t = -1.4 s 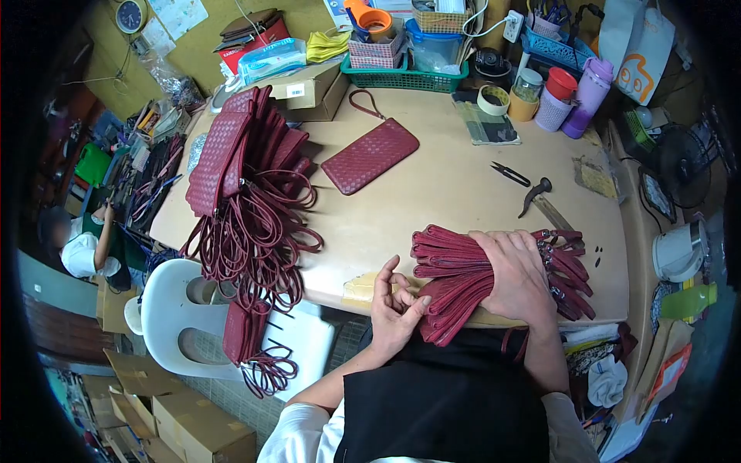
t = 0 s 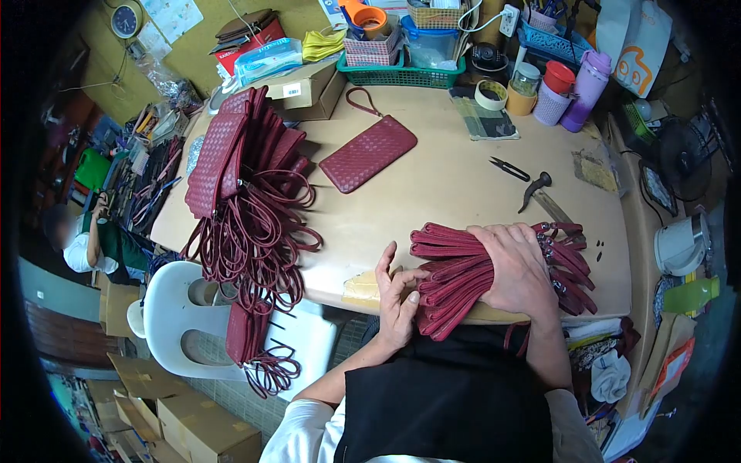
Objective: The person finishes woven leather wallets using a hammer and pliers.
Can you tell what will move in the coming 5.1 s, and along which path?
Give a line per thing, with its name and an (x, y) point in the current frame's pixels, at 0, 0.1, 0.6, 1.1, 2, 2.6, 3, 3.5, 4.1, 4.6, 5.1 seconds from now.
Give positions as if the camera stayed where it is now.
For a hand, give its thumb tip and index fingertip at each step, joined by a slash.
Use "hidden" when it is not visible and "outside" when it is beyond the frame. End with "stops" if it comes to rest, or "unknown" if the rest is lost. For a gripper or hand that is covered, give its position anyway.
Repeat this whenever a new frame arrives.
bundle of maroon woven leather wallets: (492, 272) (492, 272) (493, 272) (493, 246) (495, 237) (487, 243) (486, 243) (487, 243) (494, 252) (476, 261) (464, 279)
left hand: (420, 293)/(422, 272) (419, 292)/(423, 270) (411, 276)/(414, 241) (453, 279)/(426, 187) (384, 263)/(376, 204) (415, 252)/(409, 237) (425, 256)/(416, 235) (410, 209)/(390, 189) (450, 286)/(435, 187) (414, 278)/(434, 218) (399, 291)/(423, 237)

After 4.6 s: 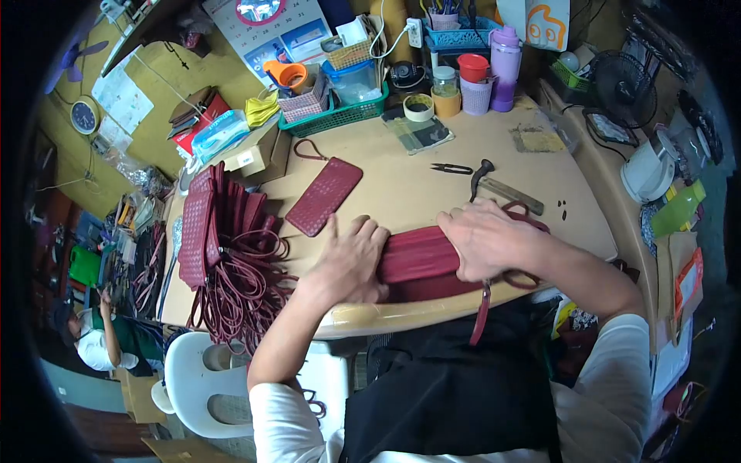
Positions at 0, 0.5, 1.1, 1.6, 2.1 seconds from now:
bundle of maroon woven leather wallets: (431, 259) (427, 278) (349, 239) (217, 401) (306, 407)
left hand: (381, 290)/(383, 235) (375, 306)/(381, 254) (370, 299)/(368, 255) (263, 425)/(242, 398) (304, 418)/(293, 398)
right hand: (467, 263)/(458, 231) (474, 285)/(456, 249) (405, 284)/(401, 237) (340, 325)/(310, 296) (375, 293)/(372, 289)

